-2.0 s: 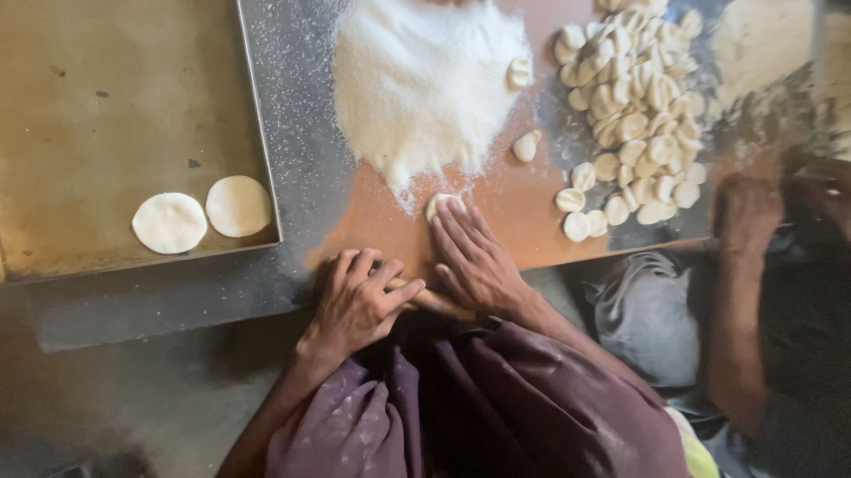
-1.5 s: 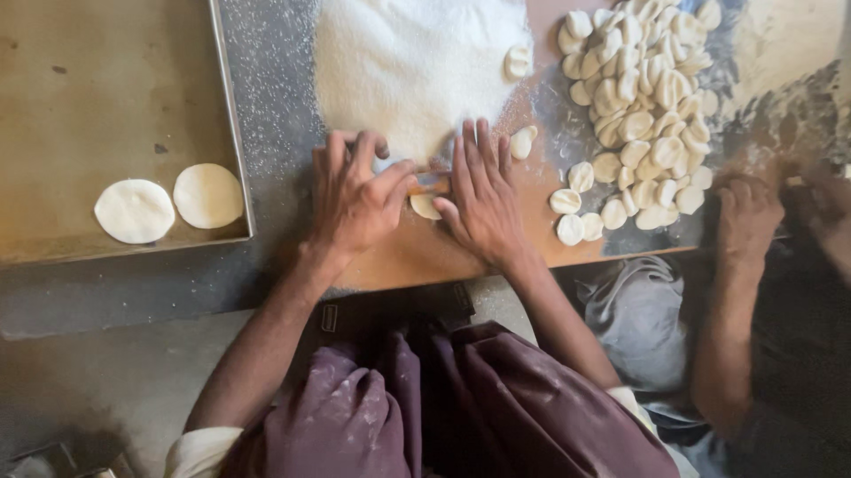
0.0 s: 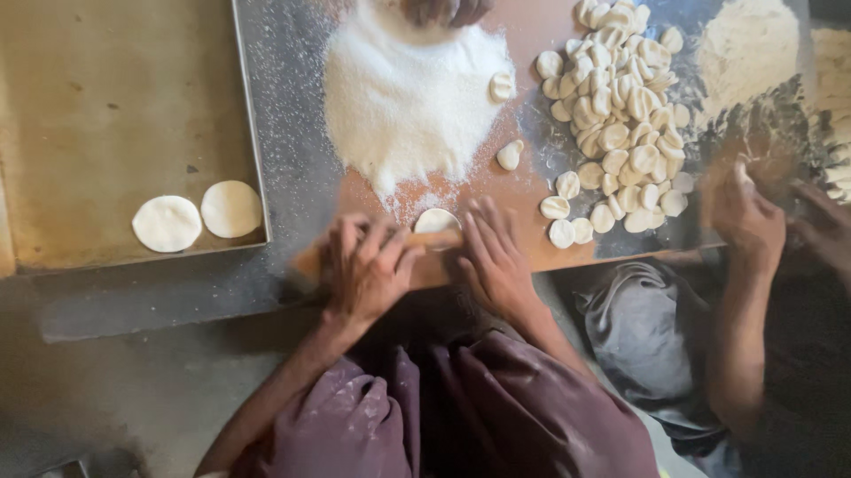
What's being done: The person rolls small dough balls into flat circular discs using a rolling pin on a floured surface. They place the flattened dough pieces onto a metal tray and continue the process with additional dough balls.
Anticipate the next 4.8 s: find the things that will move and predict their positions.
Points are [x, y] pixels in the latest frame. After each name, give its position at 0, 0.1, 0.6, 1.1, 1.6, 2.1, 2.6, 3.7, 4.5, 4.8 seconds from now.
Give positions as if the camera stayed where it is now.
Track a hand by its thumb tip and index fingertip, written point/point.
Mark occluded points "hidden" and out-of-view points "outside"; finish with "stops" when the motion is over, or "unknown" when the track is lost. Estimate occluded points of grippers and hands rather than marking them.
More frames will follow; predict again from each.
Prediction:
wooden rolling pin: [415, 244] [417, 218] [413, 270] [392, 292] [392, 285] [410, 280] [408, 278] [443, 302] [423, 221] [431, 286]
small round dough piece: [437, 227] [435, 229] [437, 231] [186, 189] [87, 244] stops
small round dough piece: [561, 234] [561, 234] [561, 234] [561, 234] [561, 234] [561, 234] [561, 234] [561, 234] [581, 231] [547, 249]
left hand: [420, 250]/[406, 233] [418, 222]/[408, 210] [401, 278]/[403, 257] [388, 302]/[385, 282] [391, 289]/[386, 281] [405, 291]/[395, 270] [404, 288]/[395, 268] [428, 307]/[451, 293] [412, 236]/[419, 222] [407, 292]/[429, 272]
right hand: [462, 246]/[472, 200] [453, 228]/[474, 177] [454, 242]/[453, 211] [170, 209]/[152, 196] [133, 232]/[81, 226] [168, 206]/[164, 200] [139, 214]/[136, 208] [479, 276]/[522, 223] [580, 246]/[599, 221] [547, 252]/[540, 227]

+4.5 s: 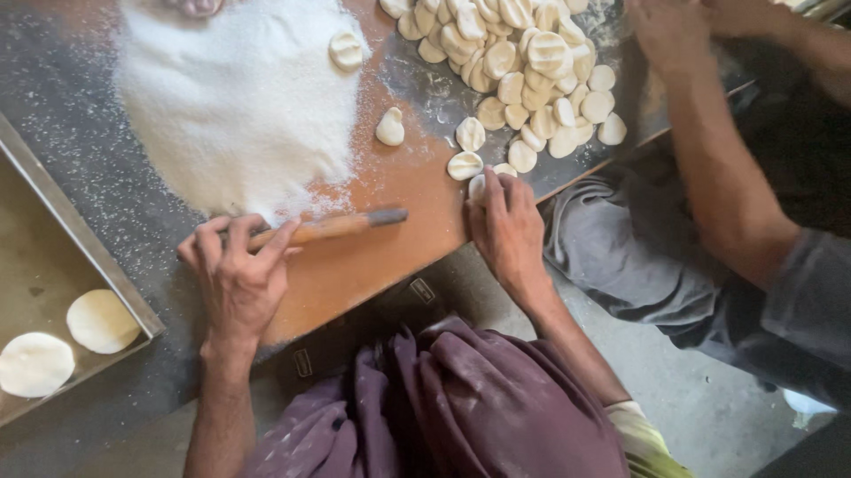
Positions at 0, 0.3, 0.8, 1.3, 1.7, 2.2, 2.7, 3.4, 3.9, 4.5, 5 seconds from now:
wooden rolling pin: [303, 232] [329, 299] [312, 325] [295, 227] [315, 273] [297, 276] [312, 274] [312, 315] [351, 263] [354, 272] [336, 295]
small round dough piece: [479, 190] [446, 221] [320, 227] [320, 229] [328, 238] [328, 246] [330, 232] [73, 225] [86, 218] stops
small round dough piece: hidden hidden hidden hidden hidden hidden hidden hidden hidden [414, 140] [333, 194]
left hand: [297, 251]/[298, 235] [307, 312]/[320, 287] [304, 333]/[311, 312] [301, 231]/[287, 218] [322, 290]/[303, 261] [319, 279]/[296, 264] [314, 296]/[301, 276] [300, 320]/[306, 302] [332, 278]/[357, 249] [328, 284]/[352, 257] [323, 305]/[340, 286]
right hand: [482, 207]/[492, 175] [442, 227]/[428, 201] [320, 269]/[292, 228] [333, 250]/[329, 191] [361, 262]/[345, 242] [355, 217]/[337, 193] [352, 229]/[343, 207] [91, 239]/[64, 230] [436, 162]/[419, 134] [421, 145]/[405, 119] [362, 246]/[342, 206]

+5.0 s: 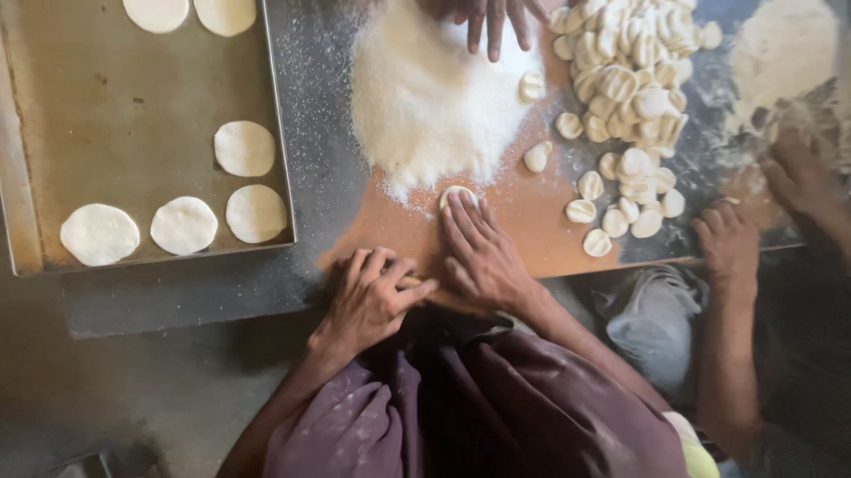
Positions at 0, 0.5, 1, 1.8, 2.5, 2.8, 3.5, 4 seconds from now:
wooden rolling pin: [423, 288] [424, 192] [426, 249] [445, 240] [434, 234] [427, 231] [411, 285] [426, 279]
small round dough piece: [456, 200] [438, 210] [448, 213] [468, 229] [450, 213] [464, 228] [192, 159] [179, 152]
left hand: [407, 293]/[431, 282] [430, 202]/[425, 191] [417, 263]/[418, 237] [444, 250]/[439, 221] [433, 245]/[421, 228] [439, 238]/[422, 212] [408, 297]/[402, 274] [413, 287]/[413, 267]
right hand: [466, 252]/[458, 213] [443, 220]/[476, 165] [459, 210]/[443, 179] [507, 247]/[503, 209] [492, 231]/[491, 200] [495, 246]/[492, 207] [231, 174]/[211, 157] [249, 178]/[212, 162]

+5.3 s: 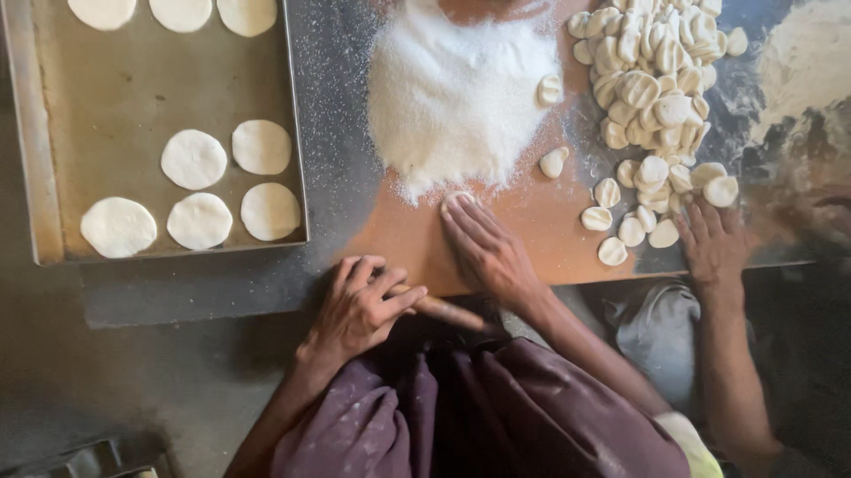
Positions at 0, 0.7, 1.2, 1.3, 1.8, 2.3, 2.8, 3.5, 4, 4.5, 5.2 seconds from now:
wooden rolling pin: [415, 301] [433, 183] [429, 254] [431, 257] [445, 212] [436, 274] [450, 205] [422, 289] [396, 313] [421, 286] [453, 253]
small round dough piece: [456, 204] [450, 215] [451, 215] [459, 213] [462, 227] [455, 221] [464, 227] [380, 228] [110, 143] stops
left hand: [407, 305]/[422, 287] [438, 208]/[431, 188] [424, 265]/[425, 238] [423, 267]/[424, 242] [442, 225]/[434, 205] [425, 284]/[427, 258] [445, 215]/[433, 199] [422, 305]/[418, 279] [398, 315]/[393, 306] [439, 289]/[430, 280] [430, 252]/[455, 237]
right hand: [447, 240]/[436, 200] [465, 230]/[485, 175] [469, 202]/[466, 167] [479, 209]/[478, 176] [500, 238]/[509, 190] [474, 220]/[472, 185] [525, 187]/[518, 158] [375, 224]/[370, 212] [162, 196]/[111, 193] [306, 230]/[269, 205] [635, 127]/[632, 106]

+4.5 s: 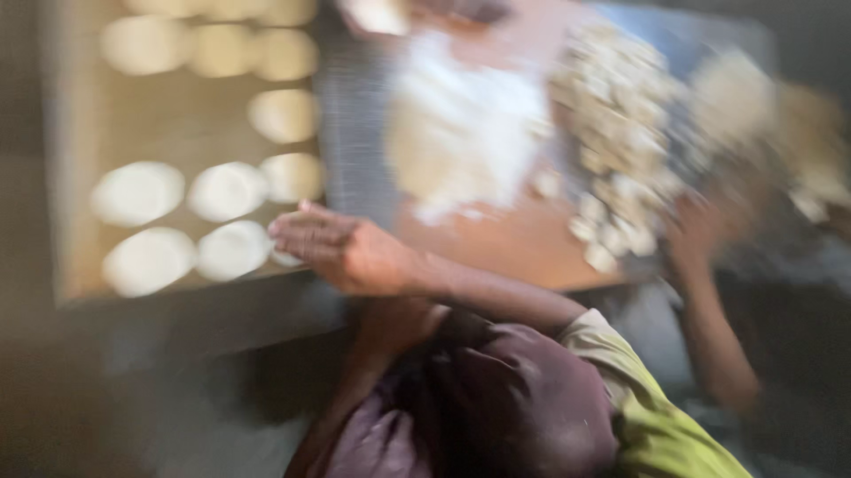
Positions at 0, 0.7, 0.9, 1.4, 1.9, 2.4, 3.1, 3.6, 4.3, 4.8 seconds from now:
wooden rolling pin: [438, 307] [491, 261] [477, 274] [451, 298] [452, 271] [459, 237] [451, 231] [450, 285] [436, 290] [443, 282]
small round dough piece: hidden hidden hidden [462, 219] [459, 233] [463, 234] [456, 252] [451, 262] [223, 106] [223, 106]
left hand: [447, 311]/[437, 303] [439, 275]/[463, 259] [433, 291]/[461, 274] [435, 298]/[450, 287] [449, 269]/[450, 255] [451, 260]/[447, 239] [443, 250]/[431, 226] [435, 299]/[434, 274] [439, 300]/[438, 282] [349, 280]/[313, 284]
right hand: [327, 256]/[296, 232] [608, 161]/[604, 144] [498, 220]/[490, 205] [473, 251]/[460, 218] [507, 249]/[493, 217] [488, 269]/[493, 232] [492, 260]/[488, 221] [466, 247]/[464, 233] [251, 157]/[222, 147] [458, 288]/[448, 257]

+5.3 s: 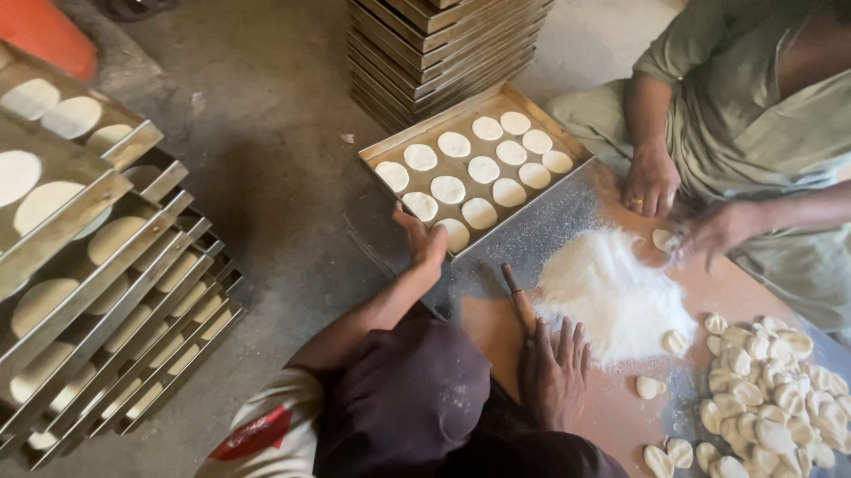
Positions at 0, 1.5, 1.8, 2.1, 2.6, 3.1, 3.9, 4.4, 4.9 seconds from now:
wooden rolling pin: [524, 309] [524, 309] [524, 309] [524, 309] [562, 319] [586, 311] [523, 348] [524, 342] [550, 311]
rectangular metal tray: [476, 169] [2, 137] outside hidden hidden hidden hidden hidden hidden
small round dough piece: [391, 175] outside outside hidden hidden hidden hidden hidden hidden
small round dough piece: [479, 212] outside outside hidden hidden hidden hidden hidden hidden
small round dough piece: [448, 189] outside outside hidden hidden hidden hidden hidden hidden
small round dough piece: [420, 157] outside outside hidden hidden hidden hidden hidden hidden
small round dough piece: [484, 169] [9, 127] outside hidden hidden hidden hidden hidden hidden
small grooved dough piece: [675, 343] [675, 343] [675, 343] [675, 343] [675, 343] [675, 343] [675, 343] [675, 343] [577, 314]
left hand: [440, 226]/[399, 205] outside outside [428, 244]/[437, 233] [533, 323]/[540, 304] [550, 321]/[547, 296] [503, 359]/[520, 346] [522, 351]/[531, 343] [543, 330]/[555, 312]
right hand: [529, 339]/[542, 313] [574, 348]/[586, 344] [559, 349]/[579, 333] [575, 364]/[612, 346] [556, 395]/[612, 397] [576, 336]/[595, 298] [556, 324]/[556, 299] [583, 358]/[581, 337] [563, 359]/[582, 339]

